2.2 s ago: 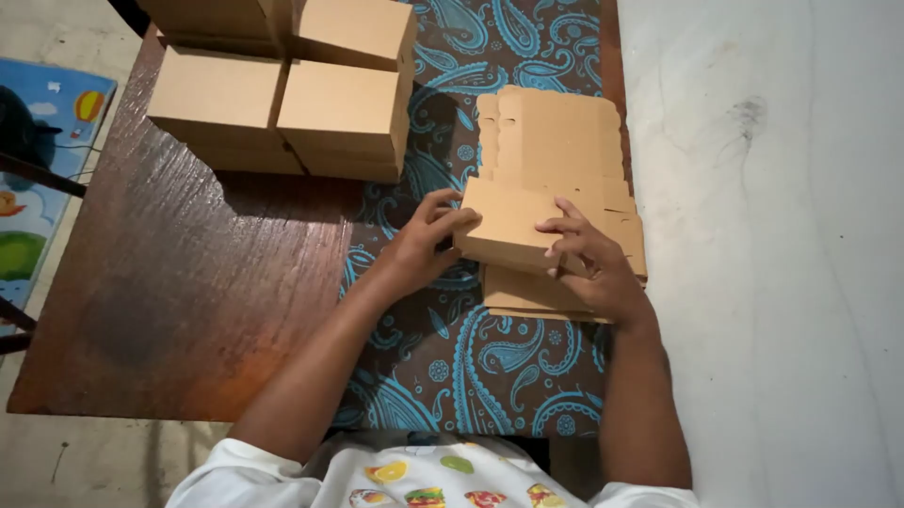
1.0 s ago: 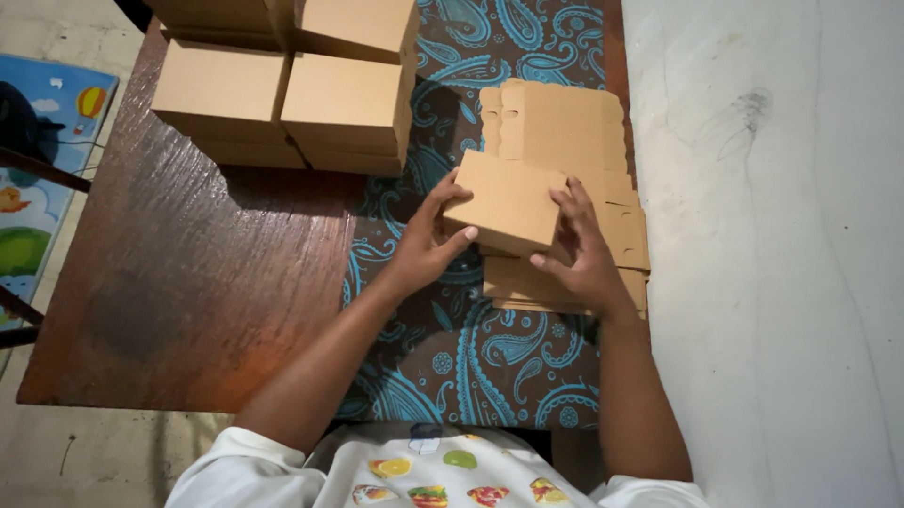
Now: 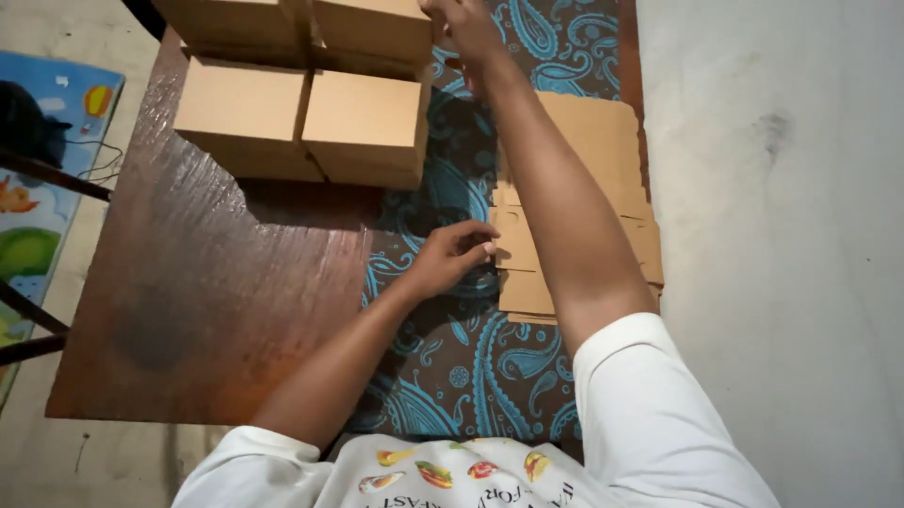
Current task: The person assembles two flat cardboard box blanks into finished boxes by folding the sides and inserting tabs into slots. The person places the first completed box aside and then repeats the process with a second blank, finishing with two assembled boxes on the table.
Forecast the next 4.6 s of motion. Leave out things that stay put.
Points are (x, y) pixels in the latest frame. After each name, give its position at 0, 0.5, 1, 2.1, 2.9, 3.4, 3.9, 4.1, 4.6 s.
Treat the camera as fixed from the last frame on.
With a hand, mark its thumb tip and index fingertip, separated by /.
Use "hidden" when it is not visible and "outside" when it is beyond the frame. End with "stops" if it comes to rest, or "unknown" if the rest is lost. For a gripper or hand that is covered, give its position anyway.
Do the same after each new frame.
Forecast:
brown cardboard box blank with tabs: (579, 202) (579, 202) (579, 202) (603, 212) (513, 266) (505, 275) (511, 274) (510, 274) (517, 297)
left hand: (493, 246)/(498, 238) (493, 246)/(500, 238) (486, 241)/(495, 230) (518, 296)/(530, 262) (465, 223)/(448, 184) (463, 230)/(462, 208) (473, 186)/(470, 159) (466, 198)/(478, 161) (449, 188)/(479, 183)
right hand: (428, 7)/(429, 9) (419, 10)/(416, 12) (520, 158)/(525, 103) (655, 217)/(641, 218) (646, 378)/(654, 308) (563, 185)/(576, 159) (582, 176)/(599, 182) (572, 181)/(582, 183) (560, 190)/(552, 186)

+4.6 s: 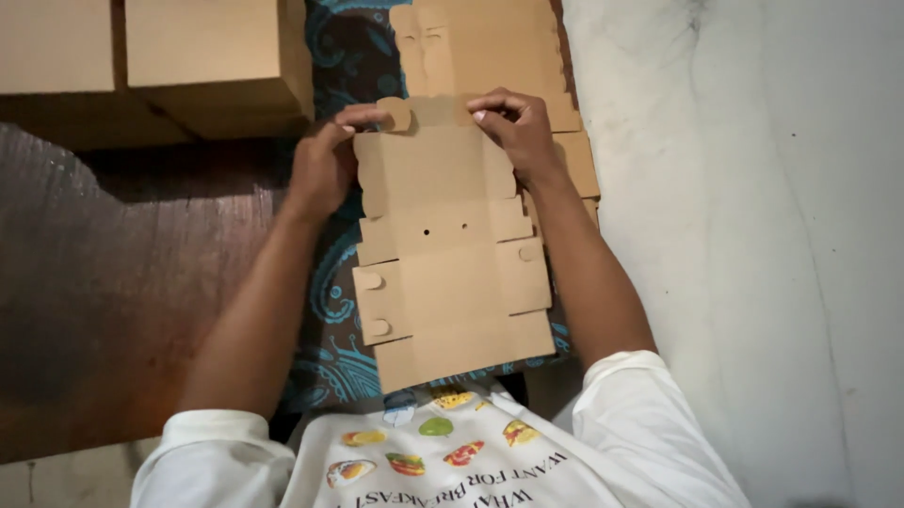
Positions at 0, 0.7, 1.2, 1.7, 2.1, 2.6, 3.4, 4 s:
brown cardboard box blank with tabs: (446, 243) (446, 227) (435, 206) (439, 183) (443, 157) (439, 156) (435, 121) (444, 90)
left hand: (347, 130)/(381, 119) (387, 143)/(353, 87) (382, 134)/(379, 138) (380, 129)/(384, 136) (387, 142)/(384, 141) (384, 136)/(383, 144) (389, 144)/(383, 157) (396, 157)/(401, 158)
right hand: (476, 113)/(467, 110) (488, 114)/(472, 108) (479, 109)/(490, 124) (474, 120)/(492, 131) (504, 105)/(495, 115) (478, 127)/(494, 142) (486, 117)/(496, 130) (496, 99)/(493, 123)

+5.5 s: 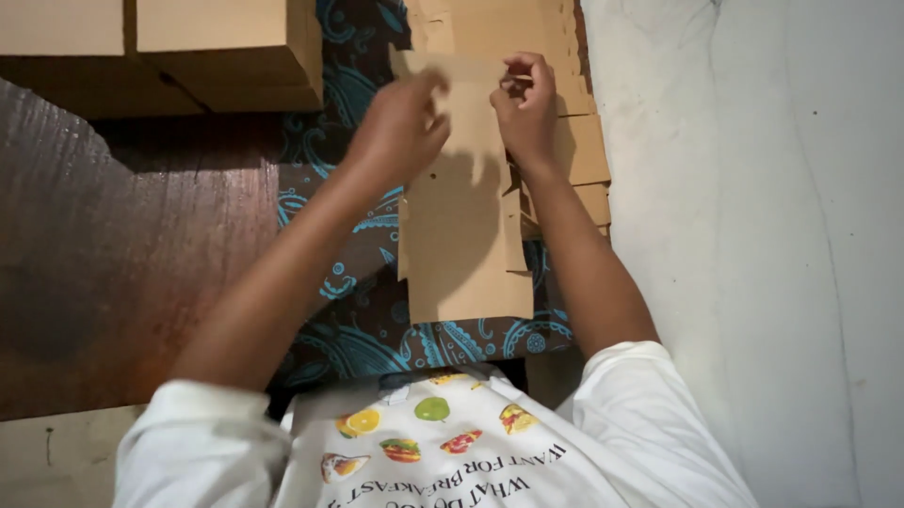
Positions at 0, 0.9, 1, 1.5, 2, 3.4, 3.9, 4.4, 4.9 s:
brown cardboard box blank with tabs: (458, 190) (454, 195) (456, 194) (456, 193) (454, 192) (454, 191) (443, 191) (444, 195) (445, 205)
left hand: (441, 116)/(447, 92) (497, 118)/(505, 90) (493, 120)/(501, 77) (483, 137)/(493, 88) (487, 137)/(491, 75) (470, 126)/(473, 114) (383, 131)/(383, 106) (385, 129)/(384, 102) (401, 102)/(397, 89)
right hand: (500, 93)/(504, 66) (498, 81)/(495, 72) (499, 77)/(492, 71) (496, 78)/(494, 73) (493, 78)/(493, 71) (492, 85)/(495, 71) (433, 75)/(408, 43) (383, 67)/(373, 68) (416, 94)/(408, 67)

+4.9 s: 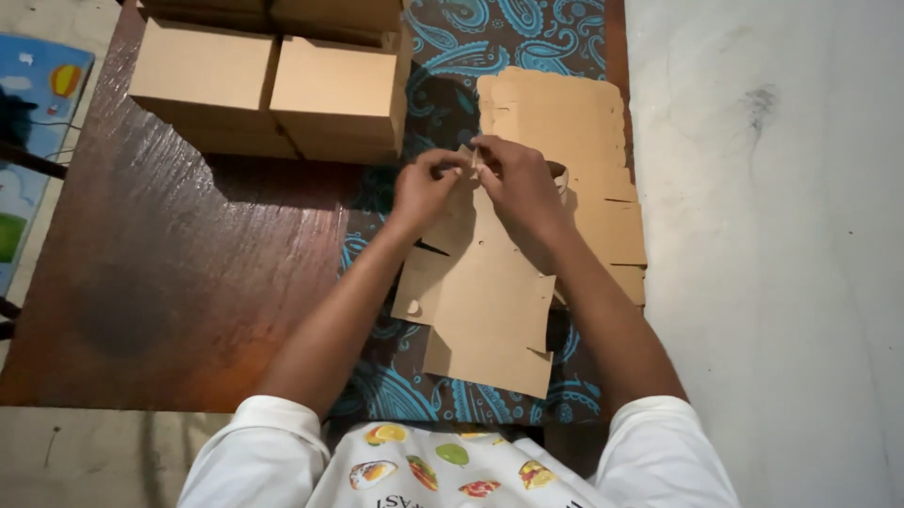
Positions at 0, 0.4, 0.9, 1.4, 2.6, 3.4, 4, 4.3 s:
brown cardboard box blank with tabs: (490, 265) (495, 270) (493, 277) (493, 275) (510, 208) (501, 202) (500, 190) (500, 190)
left hand: (465, 172)/(462, 160) (464, 164)/(465, 150) (460, 171)/(454, 149) (463, 167)/(462, 153) (539, 200)/(569, 166) (531, 212)/(539, 215) (547, 214)/(549, 200) (546, 220)/(551, 191)
right hand: (481, 168)/(477, 145) (477, 167)/(467, 156) (463, 172)/(469, 151) (463, 172)/(468, 157) (560, 219)/(575, 192) (564, 201)/(567, 184) (555, 199)/(567, 177) (557, 205)/(567, 184)

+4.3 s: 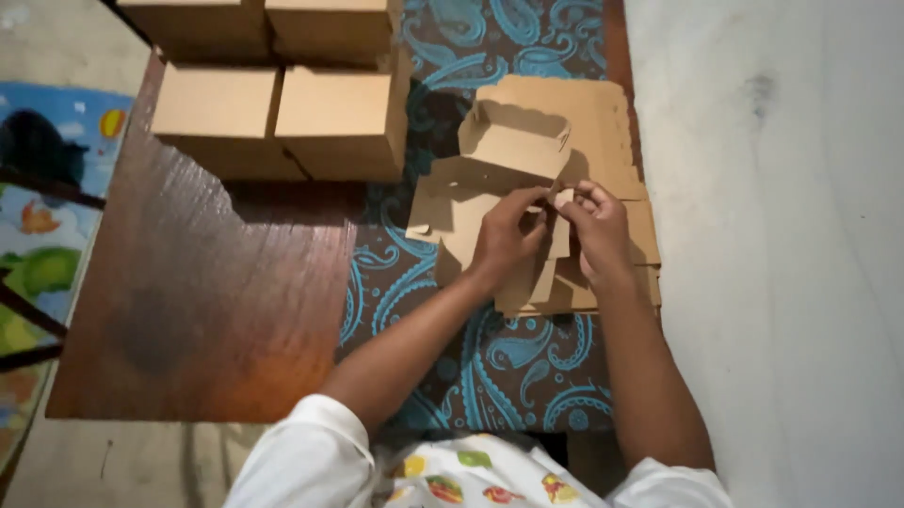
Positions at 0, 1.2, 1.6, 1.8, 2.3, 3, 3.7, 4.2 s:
brown cardboard box blank with tabs: (497, 193) (499, 195) (500, 194) (510, 191) (524, 196) (520, 199) stops
left hand: (546, 221)/(549, 191) (553, 218)/(552, 206) (549, 226)/(553, 212) (523, 220)/(528, 209) (464, 211)/(448, 169) (471, 207)/(471, 194) (464, 199)/(456, 173) (470, 203)/(464, 173)
right hand: (556, 204)/(565, 183) (563, 195)/(572, 183) (553, 197)/(560, 186) (560, 202)/(570, 187) (585, 201)/(586, 183) (587, 197)/(601, 172) (469, 227)/(480, 196) (468, 233)/(474, 191)

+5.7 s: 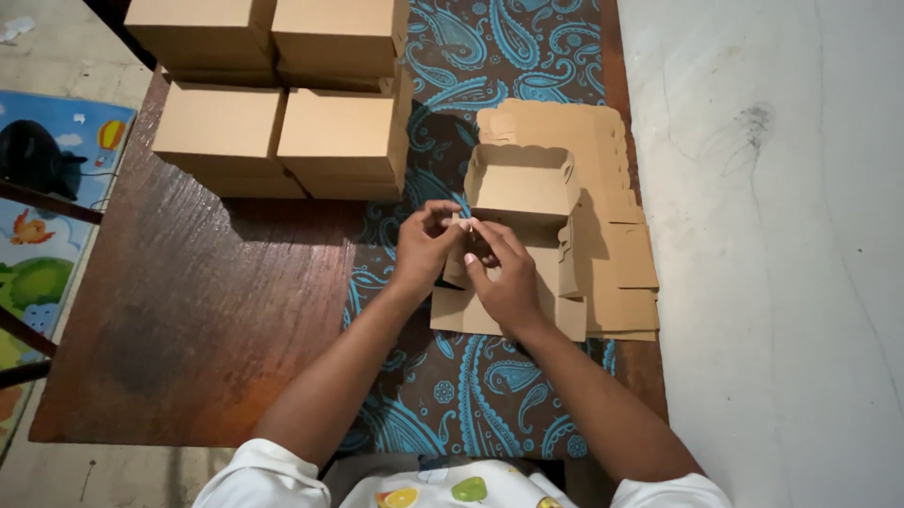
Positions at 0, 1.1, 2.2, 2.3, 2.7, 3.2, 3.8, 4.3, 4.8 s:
left hand: (468, 225)/(462, 206) (463, 223)/(461, 210) (572, 348)/(570, 328) (563, 332)/(561, 314) (550, 287)/(554, 279) (539, 296)/(555, 284) (541, 291)/(552, 278) (543, 290)/(551, 278) (550, 288)/(553, 271)
right hand: (470, 257)/(472, 219) (469, 257)/(469, 223) (558, 270)/(543, 243) (565, 257)/(551, 228) (555, 273)/(547, 238) (554, 277)/(546, 242) (565, 264)/(562, 226) (559, 270)/(563, 228) (555, 270)/(557, 230)

